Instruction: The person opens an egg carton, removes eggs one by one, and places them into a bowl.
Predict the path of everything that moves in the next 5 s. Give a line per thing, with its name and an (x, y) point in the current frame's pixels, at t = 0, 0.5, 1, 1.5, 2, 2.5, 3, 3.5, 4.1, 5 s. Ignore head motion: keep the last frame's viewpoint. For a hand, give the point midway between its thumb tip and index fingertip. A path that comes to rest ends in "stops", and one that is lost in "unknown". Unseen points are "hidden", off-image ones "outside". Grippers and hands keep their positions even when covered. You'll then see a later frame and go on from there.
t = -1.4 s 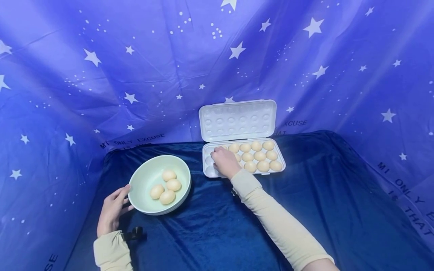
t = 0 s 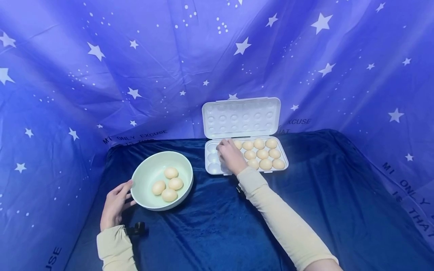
beige egg: (222, 153) (201, 155) (182, 168) (177, 172) (178, 173) (179, 175) stops
right hand: (225, 154) (201, 154) (184, 170) (184, 176) (186, 177) (184, 174) (194, 158) (213, 150) (225, 148) (228, 147)

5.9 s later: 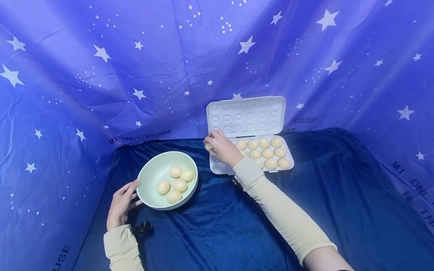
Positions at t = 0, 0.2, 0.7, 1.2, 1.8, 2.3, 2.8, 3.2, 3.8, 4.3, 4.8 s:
beige egg: (209, 146) (202, 148) (186, 159) (184, 168) stops
right hand: (212, 146) (205, 148) (190, 161) (187, 170) (189, 175) (189, 175) (189, 173) (195, 165) (219, 158) (236, 155) (244, 155)

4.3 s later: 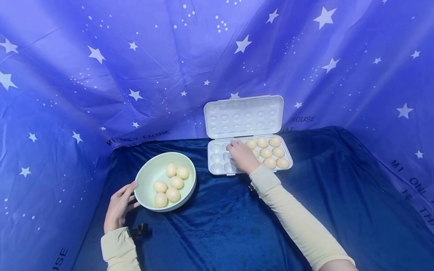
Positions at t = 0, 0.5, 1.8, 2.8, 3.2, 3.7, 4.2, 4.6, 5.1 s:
beige egg: (240, 154) (239, 154) (206, 151) (185, 174) (184, 181) (185, 183) stops
right hand: (234, 155) (243, 155) (211, 151) (190, 176) (189, 180) (188, 178) (191, 167) (208, 157) (227, 149)

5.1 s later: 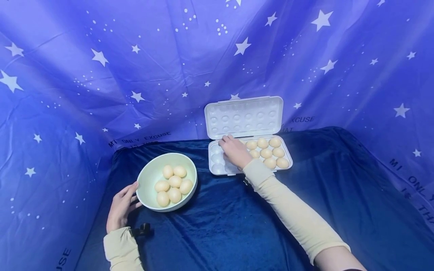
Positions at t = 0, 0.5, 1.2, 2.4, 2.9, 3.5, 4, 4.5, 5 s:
beige egg: (239, 144) (238, 143) (237, 143) (227, 140) (211, 145) (190, 155) (182, 167) (182, 175) (184, 176)
right hand: (228, 149) (240, 147) (243, 148) (230, 140) (214, 144) (194, 155) (185, 169) (186, 175) (186, 175)

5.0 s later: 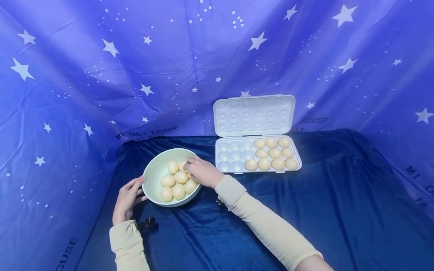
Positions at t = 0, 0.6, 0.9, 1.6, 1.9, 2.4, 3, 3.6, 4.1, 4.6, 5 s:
beige egg: (251, 165) (251, 165) (251, 165) (251, 165) (251, 165) (249, 164) (249, 164) (240, 158) (224, 158) (206, 158) (196, 161)
right hand: (193, 172) (203, 169) (214, 167) (239, 164) (248, 164) (252, 164) (252, 163) (242, 157) (226, 158) (208, 159) (198, 163)

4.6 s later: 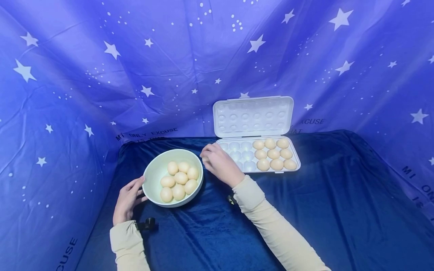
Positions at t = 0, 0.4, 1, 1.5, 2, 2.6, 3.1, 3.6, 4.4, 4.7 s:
beige egg: (205, 158) (196, 162) (192, 169) (190, 173) (191, 175) stops
right hand: (208, 159) (198, 163) (194, 170) (195, 175) (194, 175) (197, 172) (211, 169) (232, 166) (254, 165) (260, 164)

